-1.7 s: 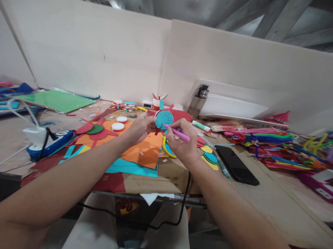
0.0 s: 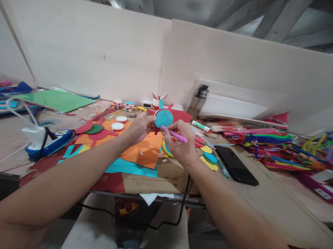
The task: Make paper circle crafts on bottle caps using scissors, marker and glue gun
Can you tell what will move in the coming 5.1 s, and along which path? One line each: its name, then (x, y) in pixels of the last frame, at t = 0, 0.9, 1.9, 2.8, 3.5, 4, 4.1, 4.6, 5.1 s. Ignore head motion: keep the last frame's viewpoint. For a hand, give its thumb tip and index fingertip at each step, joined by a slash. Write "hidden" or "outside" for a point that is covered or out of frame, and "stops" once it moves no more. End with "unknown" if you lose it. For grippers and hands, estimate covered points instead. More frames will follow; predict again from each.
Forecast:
pink marker: (176, 136) (178, 134) (178, 134) (175, 135) (176, 134) (178, 133) (178, 134) (179, 133) (196, 125)
right hand: (166, 129)/(170, 133) (170, 128)/(171, 130) (170, 128)/(172, 131) (167, 129)/(169, 132) (168, 129)/(169, 132) (170, 127)/(171, 131) (170, 127)/(171, 130) (170, 127)/(172, 129) (188, 115)/(183, 113)

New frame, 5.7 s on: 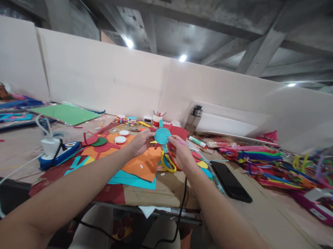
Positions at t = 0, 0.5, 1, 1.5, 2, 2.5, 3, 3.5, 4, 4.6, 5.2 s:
pink marker: (178, 140) (179, 141) (180, 142) (190, 137) (175, 142) stops
right hand: (168, 136)/(168, 138) (169, 136)/(170, 139) (169, 136)/(169, 139) (184, 132)/(182, 134) (169, 140)/(169, 137) stops

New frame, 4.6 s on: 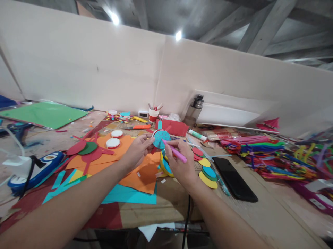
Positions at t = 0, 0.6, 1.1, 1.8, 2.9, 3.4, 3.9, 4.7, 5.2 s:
turquoise paper circle bottle-cap craft: (161, 139) (162, 140) (161, 139) (159, 137) (158, 139) (146, 126) (150, 129) (165, 134) (166, 133)
pink marker: (175, 151) (178, 151) (178, 151) (179, 152) (180, 147) (163, 151) (149, 160) stops
left hand: (157, 137)/(155, 139) (158, 138)/(156, 140) (157, 137)/(154, 138) (155, 135)/(153, 137) (153, 134)/(152, 136) (141, 126)/(137, 127) (144, 127)/(142, 129) (150, 133)/(146, 135) (159, 132)/(157, 132)
right hand: (167, 145)/(166, 145) (169, 144)/(169, 144) (169, 144)/(169, 145) (169, 146)/(168, 145) (166, 141)/(163, 144) (156, 152)/(157, 144) (160, 144)/(158, 144) (170, 138)/(168, 144) (171, 136)/(168, 140)

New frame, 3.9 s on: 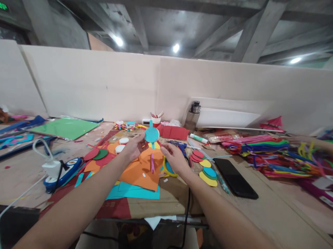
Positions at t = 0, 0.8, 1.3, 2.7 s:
turquoise paper circle bottle-cap craft: (152, 135) (165, 138) (166, 137) (148, 128)
left hand: (147, 133)/(145, 135) (152, 138)/(149, 141) (159, 137)/(158, 137) (135, 123)/(130, 120)
right hand: (160, 147)/(159, 148) (169, 141)/(168, 147) (169, 139)/(168, 144) (148, 128)/(151, 133)

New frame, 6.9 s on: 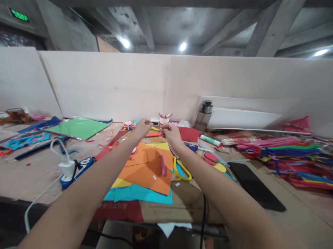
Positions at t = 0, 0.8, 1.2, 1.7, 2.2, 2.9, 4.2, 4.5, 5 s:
pink marker: (163, 165) (163, 165) (163, 165) (163, 165) (163, 165) (163, 165) (178, 147) stops
clear marker cap: hidden hidden hidden (174, 179) (174, 179) (174, 179) (174, 179) (176, 179) (169, 157)
left hand: (152, 124)/(151, 123) (154, 143)/(155, 144) (144, 121)/(136, 118) (146, 127)/(136, 121) unknown
right hand: (164, 130)/(160, 128) (178, 149)/(175, 150) (179, 150)/(174, 150) (178, 152)/(173, 153) (175, 153)/(172, 154) (175, 154)/(172, 155) (175, 152)/(175, 149) (176, 151)/(175, 149) (174, 148)/(175, 148)

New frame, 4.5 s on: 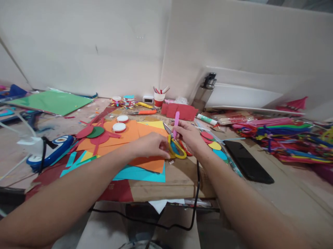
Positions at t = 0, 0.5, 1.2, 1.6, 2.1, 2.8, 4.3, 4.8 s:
pink marker: (176, 124) (175, 125) (165, 134) (164, 134) (172, 129) (181, 121) (172, 128) (159, 153)
clear marker cap: (171, 157) (164, 134) (153, 123) (153, 122) (160, 126) (162, 125) (158, 133) (155, 167)
left hand: (169, 155)/(167, 153) (165, 136)/(165, 137) (154, 116)/(154, 117) (157, 117)/(156, 118) (164, 123)/(161, 127) (162, 122)/(160, 122) (154, 109)/(156, 120) (128, 99)/(125, 104)
right hand: (173, 128)/(171, 126) (171, 123)/(171, 125) (162, 134)/(163, 138) (162, 135)/(163, 139) (168, 127)/(169, 128) (176, 121)/(178, 121) (169, 128)/(173, 128) (157, 151)/(157, 139)

